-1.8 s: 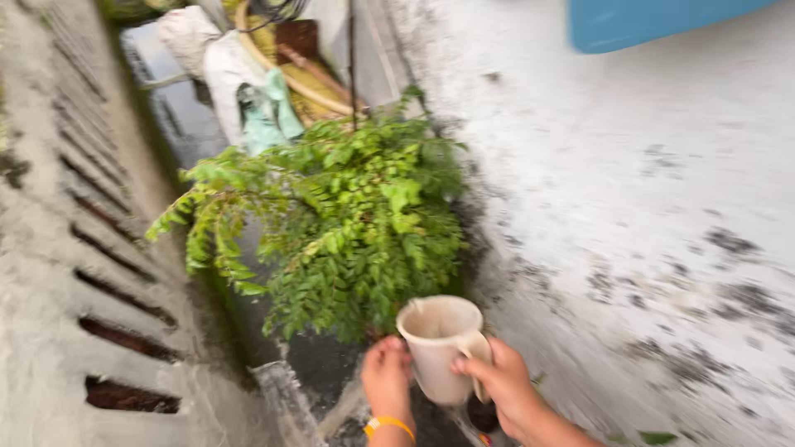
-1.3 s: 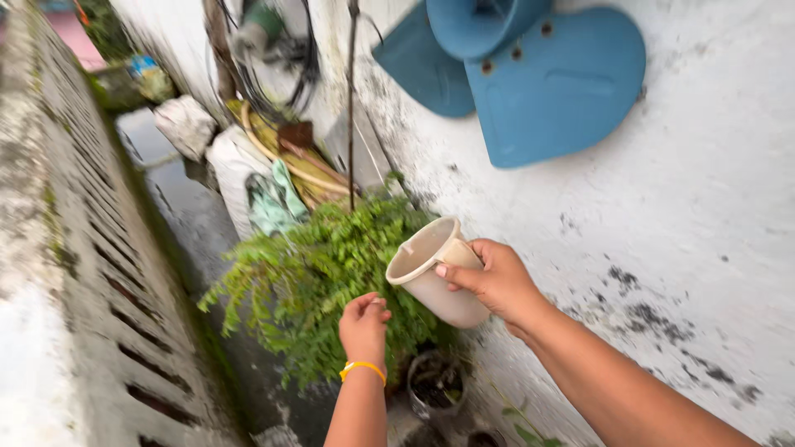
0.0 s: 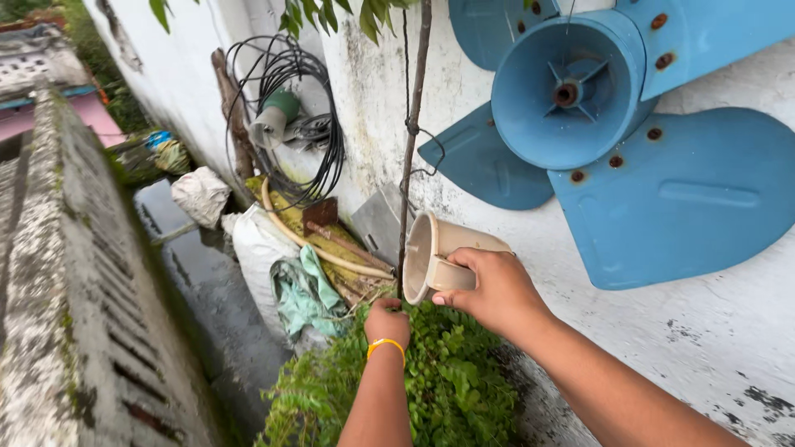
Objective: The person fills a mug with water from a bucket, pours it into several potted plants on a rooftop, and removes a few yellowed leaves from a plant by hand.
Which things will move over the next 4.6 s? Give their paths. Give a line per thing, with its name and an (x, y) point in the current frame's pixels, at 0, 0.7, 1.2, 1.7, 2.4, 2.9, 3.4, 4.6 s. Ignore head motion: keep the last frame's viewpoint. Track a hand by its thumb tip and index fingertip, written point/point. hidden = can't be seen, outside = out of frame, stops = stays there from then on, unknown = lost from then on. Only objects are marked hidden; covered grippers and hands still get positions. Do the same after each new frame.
beige plastic mug: (452, 258) (464, 309) (450, 288) (480, 297) (473, 295) (470, 283) (462, 292) (463, 289)
left hand: (404, 311)/(396, 301) (391, 305)/(391, 301) (398, 309)/(398, 301) (413, 317)/(410, 310) (405, 311)/(408, 302) stops
right hand: (435, 301)/(447, 268) (448, 274)/(460, 278) (435, 269)/(448, 263) (451, 291)/(470, 279) (471, 263)/(475, 267) (442, 299)/(451, 272) (456, 270)/(466, 268) (457, 292)/(467, 276)

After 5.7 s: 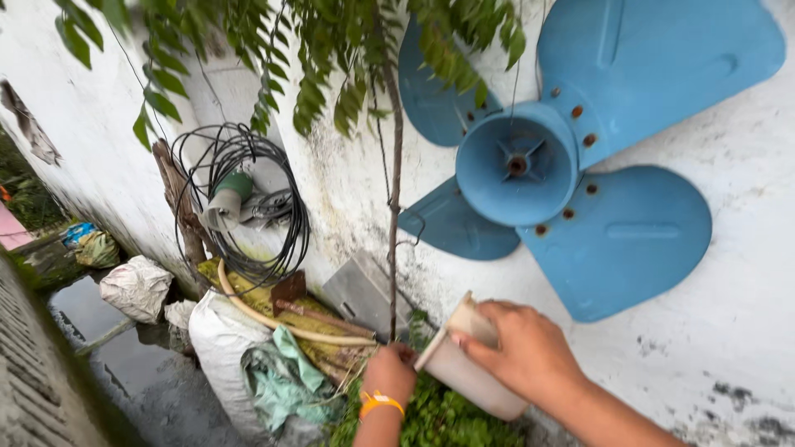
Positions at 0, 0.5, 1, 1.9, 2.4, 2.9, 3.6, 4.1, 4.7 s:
beige plastic mug: (472, 360) (441, 360) (517, 416) outside outside hidden hidden hidden hidden
left hand: (412, 358)/(411, 354) (351, 394)/(349, 385) outside/(390, 432) (723, 427)/(730, 422) outside unknown
right hand: (460, 343)/(473, 314) (447, 375)/(450, 345) (516, 423)/(508, 396) outside outside unknown

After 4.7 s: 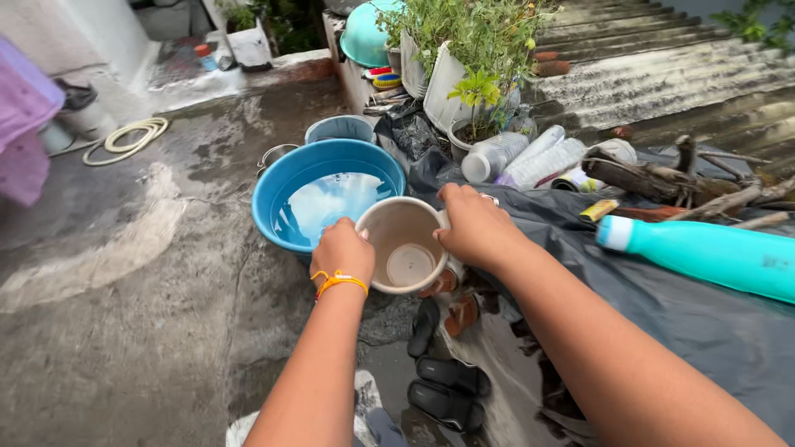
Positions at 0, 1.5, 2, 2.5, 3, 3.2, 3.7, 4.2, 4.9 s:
beige plastic mug: (402, 246) (310, 75) (324, 74) (327, 76) (341, 90) (343, 80) (340, 111) (346, 164) (359, 183)
left hand: (364, 228)/(353, 228) (289, 83)/(289, 83) (304, 82)/(306, 83) (309, 85)/(305, 82) (339, 100)/(339, 101) (358, 105)/(357, 108) (326, 111)/(323, 112) (334, 159)/(333, 158) (342, 194)/(344, 195)
right hand: (437, 234)/(445, 193) (313, 63)/(326, 55) (314, 51)/(330, 48) (334, 63)/(338, 54) (329, 40)/(329, 40) (301, 38)/(303, 41) (346, 108)/(358, 101) (356, 164)/(365, 162) (374, 189)/(372, 188)

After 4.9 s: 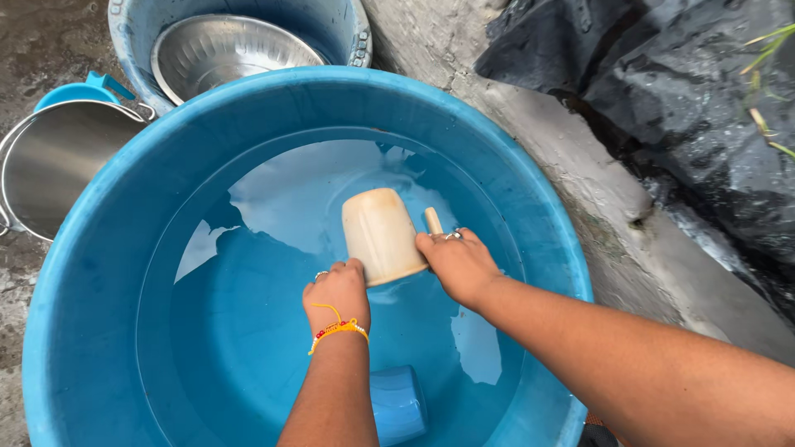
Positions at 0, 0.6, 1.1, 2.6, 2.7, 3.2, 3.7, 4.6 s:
beige plastic mug: (383, 236) (384, 270) (396, 333) hidden hidden hidden hidden hidden
left hand: (346, 284)/(350, 281) (345, 322)/(349, 315) (352, 336)/(339, 329) unknown
right hand: (438, 258)/(432, 254) (443, 290)/(430, 282) (426, 319)/(439, 306) unknown

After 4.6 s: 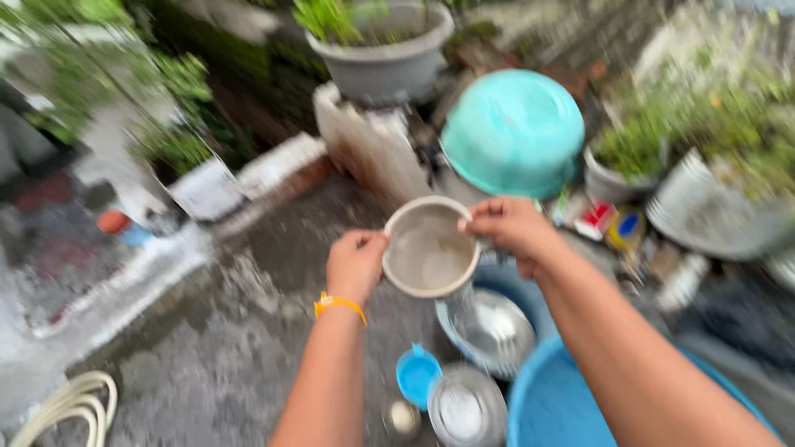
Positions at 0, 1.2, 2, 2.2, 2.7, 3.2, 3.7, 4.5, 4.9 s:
beige plastic mug: (431, 247) (286, 106) (278, 65) (278, 53) (280, 32) (281, 37) (256, 56) (239, 86) (240, 83)
left hand: (386, 232)/(384, 239) (230, 74)/(243, 82) (240, 46)/(249, 55) (242, 31)/(253, 41) (249, 10)/(259, 23) (250, 28)/(257, 39) (220, 44)/(229, 53) (209, 78)/(217, 86) (207, 78)/(215, 87)
right hand: (461, 226)/(463, 220) (328, 106)/(334, 109) (304, 53)/(306, 57) (298, 41)/(301, 46) (301, 23)/(308, 25) (294, 23)/(300, 24) (271, 49)/(276, 48) (255, 80)/(261, 78) (255, 77)/(258, 75)

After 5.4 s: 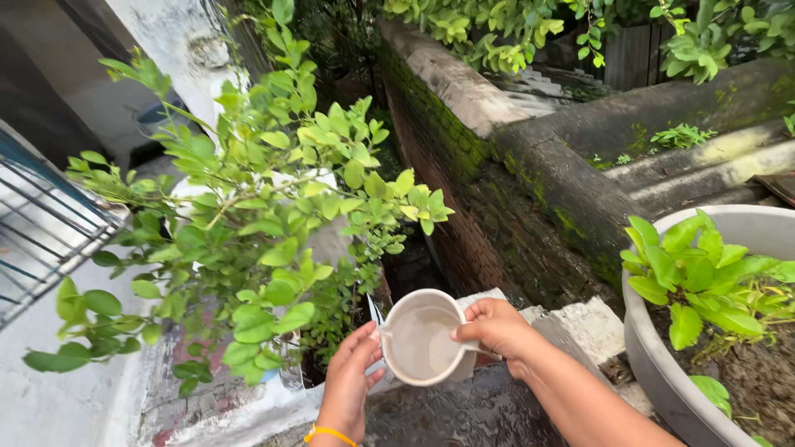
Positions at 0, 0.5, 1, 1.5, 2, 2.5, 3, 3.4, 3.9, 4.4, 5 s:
beige plastic mug: (425, 338) (432, 349) (443, 388) (422, 379) (409, 367) (401, 353) (406, 326) (374, 320) (386, 329) (372, 318) (389, 344)
left hand: (372, 333)/(376, 325) (376, 381)/(384, 382) (418, 371)/(417, 361) (401, 384)/(394, 360) (383, 371)/(376, 345) (374, 348)/(376, 334) (397, 415)/(406, 418) (361, 377)/(367, 373) (360, 384)/(365, 383) (360, 383)/(366, 380) (383, 374)/(391, 372)
right hand: (455, 331)/(462, 324) (466, 363)/(469, 356) (465, 403)/(472, 394) (449, 409)/(450, 380) (435, 404)/(438, 386) (418, 380)/(422, 361) (422, 352)/(430, 335) (380, 333)/(387, 324) (396, 346)/(403, 336) (388, 337)/(393, 324) (412, 368)/(415, 353)

